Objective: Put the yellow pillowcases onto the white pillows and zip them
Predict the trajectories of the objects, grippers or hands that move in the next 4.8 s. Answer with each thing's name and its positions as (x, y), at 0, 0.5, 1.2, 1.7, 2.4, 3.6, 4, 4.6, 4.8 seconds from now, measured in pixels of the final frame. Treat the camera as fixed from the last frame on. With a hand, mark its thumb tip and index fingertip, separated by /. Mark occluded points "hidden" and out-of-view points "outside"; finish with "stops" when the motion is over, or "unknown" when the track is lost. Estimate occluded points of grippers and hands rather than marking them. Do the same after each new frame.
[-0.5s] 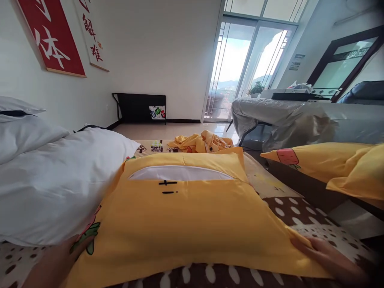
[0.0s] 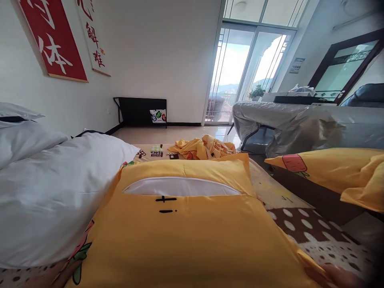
pillow in yellow zippered pillowcase: hidden (184, 220) (182, 214) (188, 212) (185, 213) (184, 214) (182, 212) (185, 203) (187, 203)

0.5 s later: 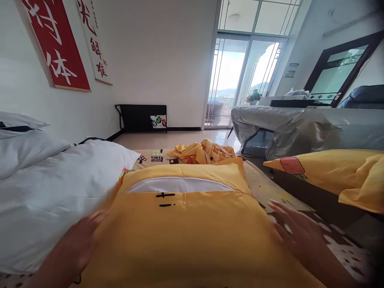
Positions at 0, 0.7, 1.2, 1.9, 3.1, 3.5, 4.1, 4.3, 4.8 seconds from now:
pillow in yellow zippered pillowcase: (183, 224) (181, 217) (187, 216) (184, 217) (183, 218) (181, 216) (183, 207) stops
left hand: (102, 234)/(112, 217) (172, 208)/(170, 208) (166, 196)/(163, 198) (153, 191)/(145, 199) (136, 196)/(134, 200) (134, 193)/(133, 199) (198, 196)/(206, 190) (225, 194)/(225, 190) (235, 199)/(237, 197)
right hand: (276, 222)/(267, 205) (209, 190)/(211, 196) (211, 191)/(213, 197) (211, 195)/(216, 201) (229, 195)/(235, 201) (222, 191)/(214, 186) (234, 191)/(232, 192) (238, 193)/(238, 192) (242, 192)/(241, 195)

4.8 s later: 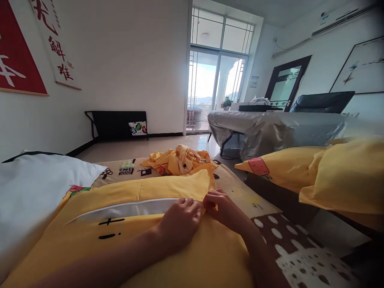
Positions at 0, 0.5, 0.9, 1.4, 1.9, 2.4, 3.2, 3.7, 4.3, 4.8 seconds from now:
left hand: (197, 219)/(201, 215) (196, 228)/(201, 221) (193, 227)/(202, 214) (206, 189)/(200, 196) (203, 195)/(200, 200) (197, 206)/(194, 211) (195, 200)/(195, 201) (203, 195)/(202, 202) (199, 202)/(197, 206) (200, 199)/(199, 206)
right hand: (207, 207)/(207, 211) (202, 208)/(211, 219) (205, 204)/(208, 212) (203, 199)/(211, 208) (201, 199)/(205, 206) (204, 197)/(207, 203) (202, 194)/(204, 201) (203, 193)/(205, 200) (206, 200)/(205, 205) (206, 202)/(202, 206)

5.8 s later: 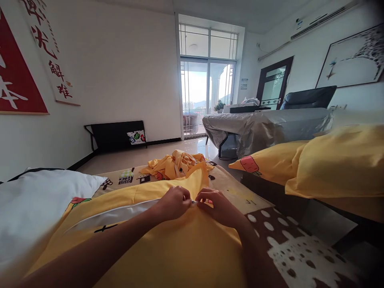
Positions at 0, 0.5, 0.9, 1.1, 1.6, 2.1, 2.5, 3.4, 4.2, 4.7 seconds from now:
pillow in yellow zippered pillowcase: (139, 240) (140, 240) (141, 241) (141, 241) (144, 241) (146, 242) (145, 247) (130, 259) (120, 255) (109, 267)
left hand: (191, 201)/(190, 210) (189, 204)/(189, 213) (175, 201)/(174, 209) (174, 203)/(172, 212) (169, 210)/(172, 213) (163, 208)/(160, 216) (145, 211)/(143, 221) (140, 219)/(142, 228) (97, 237)/(101, 249) (84, 253)/(93, 259)
right hand: (198, 202)/(196, 204) (192, 204)/(193, 208) (194, 205)/(195, 208) (192, 204)/(190, 206) (182, 206)/(178, 209) (181, 207)/(181, 212) (181, 209)/(182, 213) (153, 216)/(152, 225) (156, 225)/(156, 237) (114, 242)/(107, 250)

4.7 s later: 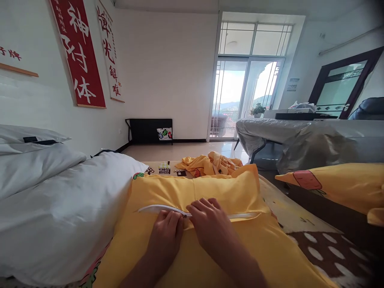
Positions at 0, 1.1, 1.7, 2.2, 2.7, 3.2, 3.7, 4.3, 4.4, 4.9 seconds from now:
left hand: (180, 218)/(184, 224) (156, 228)/(158, 240) (139, 223)/(137, 237) (140, 222)/(137, 236) (132, 223)/(133, 231) (132, 226)/(134, 234) (132, 225)/(132, 235) (134, 225)/(135, 232) (134, 225)/(135, 232) (137, 226)/(138, 234)
right hand: (196, 217)/(191, 221) (201, 229)/(201, 241) (188, 219)/(181, 224) (153, 223)/(148, 230) (149, 222)/(146, 231) (150, 221)/(147, 232) stops

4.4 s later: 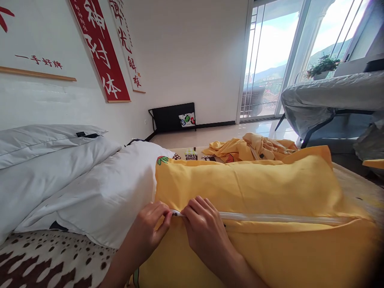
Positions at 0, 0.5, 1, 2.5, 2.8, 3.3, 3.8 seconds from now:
pillow in yellow zippered pillowcase: (246, 232) (244, 230) (243, 230) (244, 229) (244, 229) (243, 229) (238, 228)
left hand: (169, 212)/(171, 219) (172, 213)/(174, 221) (174, 211)/(176, 216) (160, 207)/(159, 217) (158, 207)/(155, 218) (155, 199)/(157, 203) (171, 204)/(172, 205)
right hand: (186, 211)/(185, 224) (184, 210)/(184, 223) (183, 209)/(183, 220) (185, 211)/(183, 221) (185, 211)/(184, 224) (186, 209)/(184, 219) (206, 210)/(201, 210)

